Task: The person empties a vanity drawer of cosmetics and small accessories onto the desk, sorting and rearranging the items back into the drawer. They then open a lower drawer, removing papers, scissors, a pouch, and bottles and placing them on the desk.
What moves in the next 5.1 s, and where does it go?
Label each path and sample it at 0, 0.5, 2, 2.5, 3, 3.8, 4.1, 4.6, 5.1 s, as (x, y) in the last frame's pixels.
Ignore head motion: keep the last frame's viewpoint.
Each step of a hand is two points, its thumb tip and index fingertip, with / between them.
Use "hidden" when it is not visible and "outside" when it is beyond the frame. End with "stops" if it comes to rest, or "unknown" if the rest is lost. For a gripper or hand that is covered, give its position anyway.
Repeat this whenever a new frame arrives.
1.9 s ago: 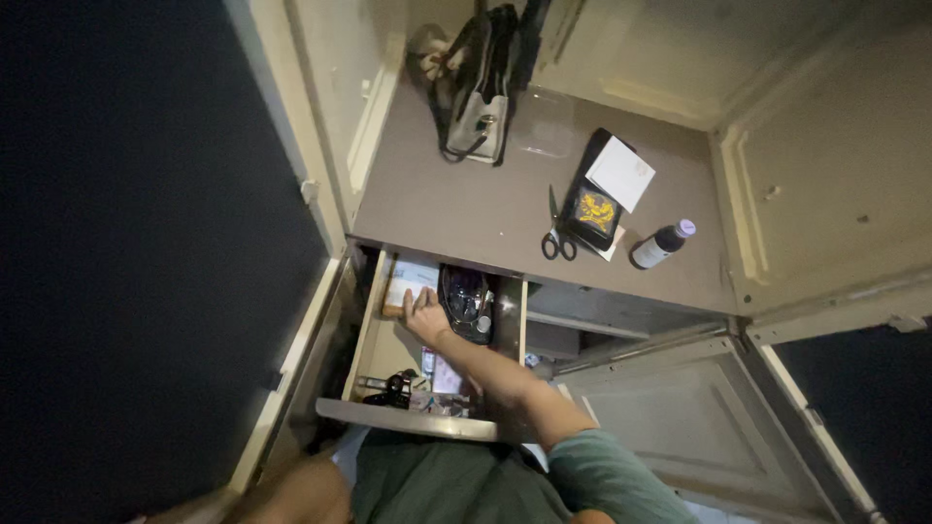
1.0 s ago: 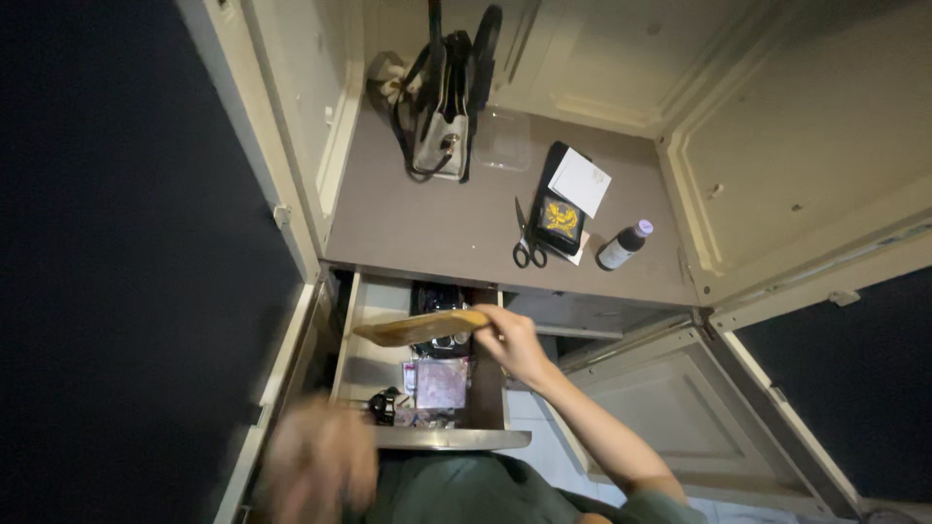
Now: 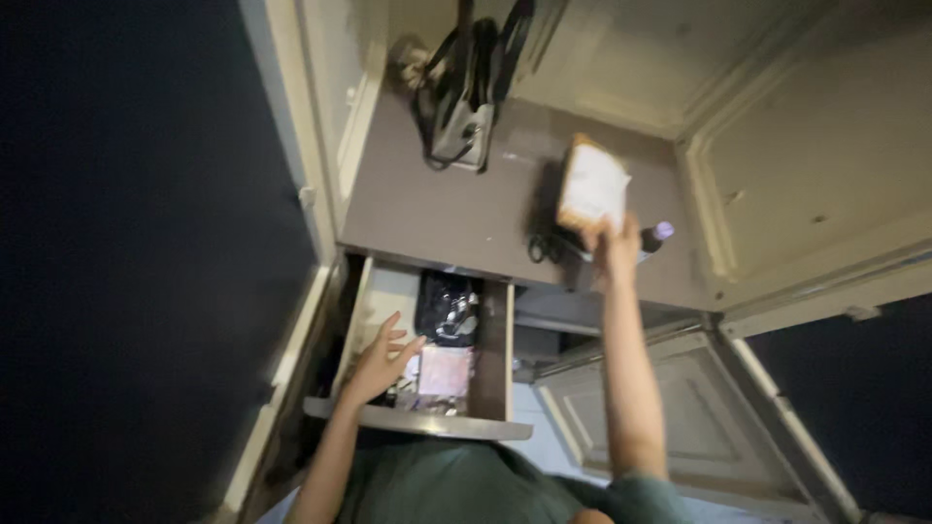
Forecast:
metal winged corkscrew: (451, 306) (451, 306) (451, 306) (451, 306) (448, 312) (443, 322) (488, 315) (521, 212) (516, 210)
thin brown leather strap: hidden hidden hidden (427, 287) (406, 288) (408, 283) (416, 286) (413, 293) (408, 278)
left hand: (420, 343)/(395, 310) (456, 292)/(429, 283) (461, 296)/(454, 285) (438, 278)/(430, 280) (402, 291)/(392, 286) (402, 288)/(396, 288) (414, 290)/(408, 291) (406, 298)/(405, 295) (408, 282)/(408, 281)
right hand: (607, 212)/(618, 201) (601, 200)/(623, 187) (526, 361)/(528, 337) (487, 329)/(482, 314) (414, 311)/(432, 259) (454, 312)/(434, 300) (521, 299)/(484, 293) (511, 218)/(522, 191) (492, 218)/(512, 185)

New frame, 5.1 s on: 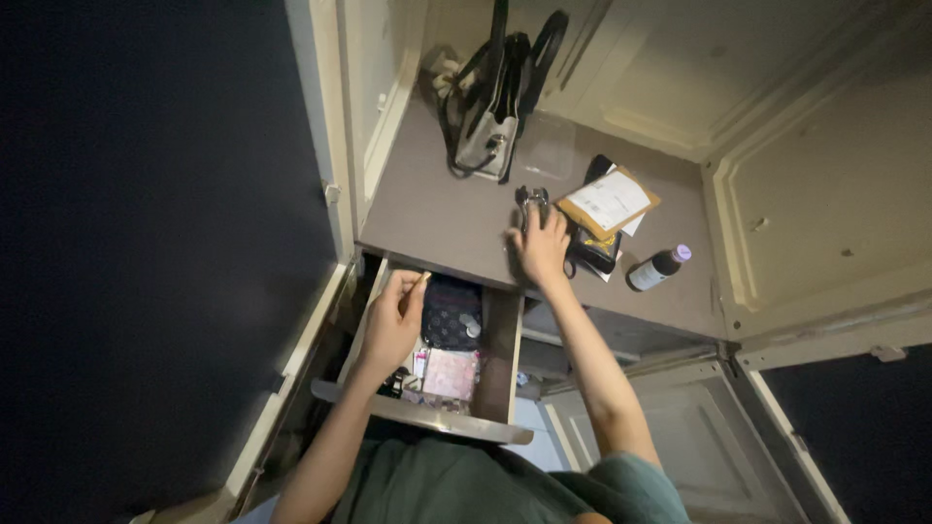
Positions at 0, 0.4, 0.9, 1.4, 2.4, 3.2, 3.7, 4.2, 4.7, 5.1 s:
thin brown leather strap: (422, 282) (434, 279) (434, 282) (555, 207) (600, 190) (591, 211) stops
left hand: (422, 285)/(422, 285) (438, 281)/(441, 273) (427, 266)/(432, 257) (506, 279)/(498, 248) (432, 308)/(420, 293) (487, 340)/(492, 317) (479, 326)/(478, 325) (478, 334)/(474, 334) (475, 321)/(471, 320) (483, 330)/(491, 331)
right hand: (510, 229)/(532, 198) (408, 357)/(418, 289) (440, 340)/(430, 317) (575, 157)/(563, 163) (651, 161)/(636, 151) (607, 213)/(631, 192) (569, 267)/(575, 248) (553, 305)/(559, 283) (545, 362)/(539, 365) (538, 351)/(544, 361)

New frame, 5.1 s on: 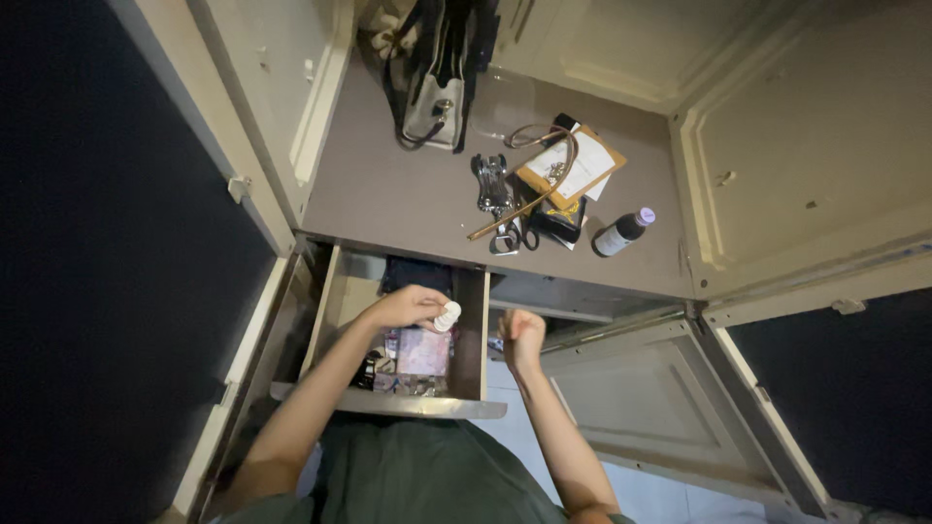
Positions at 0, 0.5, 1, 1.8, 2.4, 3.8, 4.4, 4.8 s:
small bunch of silver coins: (447, 316) (459, 317) (455, 304) (433, 281) (443, 229) (452, 200) stops
black patterned pouch with red stripe: (418, 281) (418, 281) (418, 281) (418, 281) (418, 281) (417, 287) (408, 303) (410, 357)
left hand: (450, 308)/(460, 308) (451, 316)/(461, 309) (444, 310)/(448, 291) (420, 288)/(387, 252) (416, 271)/(392, 238) (420, 276)/(410, 285) (398, 298)/(386, 301) (386, 371)/(370, 374)
right hand: (509, 324)/(515, 333) (466, 315)/(466, 304) (461, 305)/(459, 288) (440, 283)/(433, 271) (447, 237)/(444, 223) (575, 463)/(564, 462) (451, 352)/(441, 335) (460, 363)/(472, 327)

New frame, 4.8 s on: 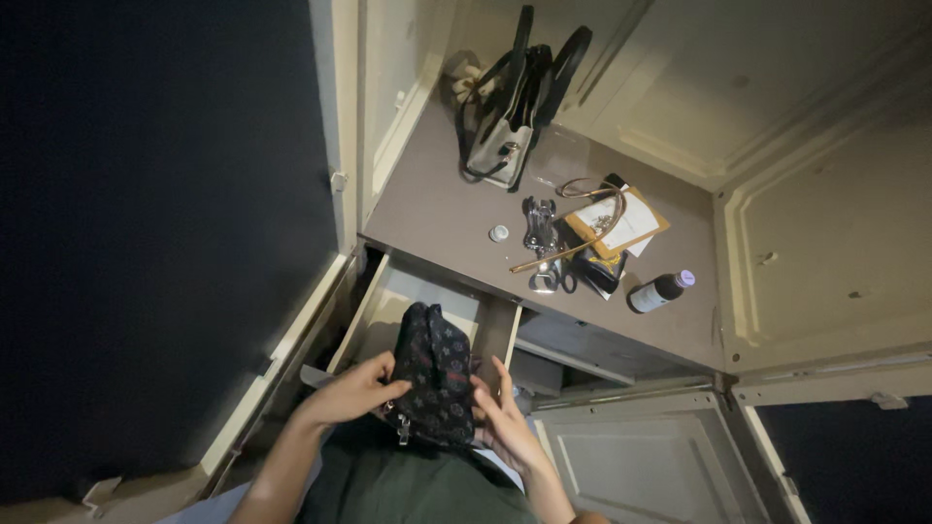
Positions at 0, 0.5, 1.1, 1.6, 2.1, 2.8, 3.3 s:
black patterned pouch with red stripe: (434, 376) (487, 351) (620, 207) (586, 199) stops
stack of pink packets: (443, 375) (443, 375) (443, 375) (443, 375) (434, 375) (436, 337) (430, 345)
left hand: (409, 384)/(393, 385) (443, 384)/(433, 375) (424, 423)/(406, 384) (423, 422)/(406, 389) (419, 424)/(405, 402) (418, 412)/(405, 378) (406, 341)/(434, 332)
right hand: (481, 391)/(496, 359) (508, 416)/(536, 362) (622, 233)/(663, 210) (552, 279)/(554, 266) (439, 389)/(429, 351) (432, 350)/(431, 328) (427, 342)/(438, 319)

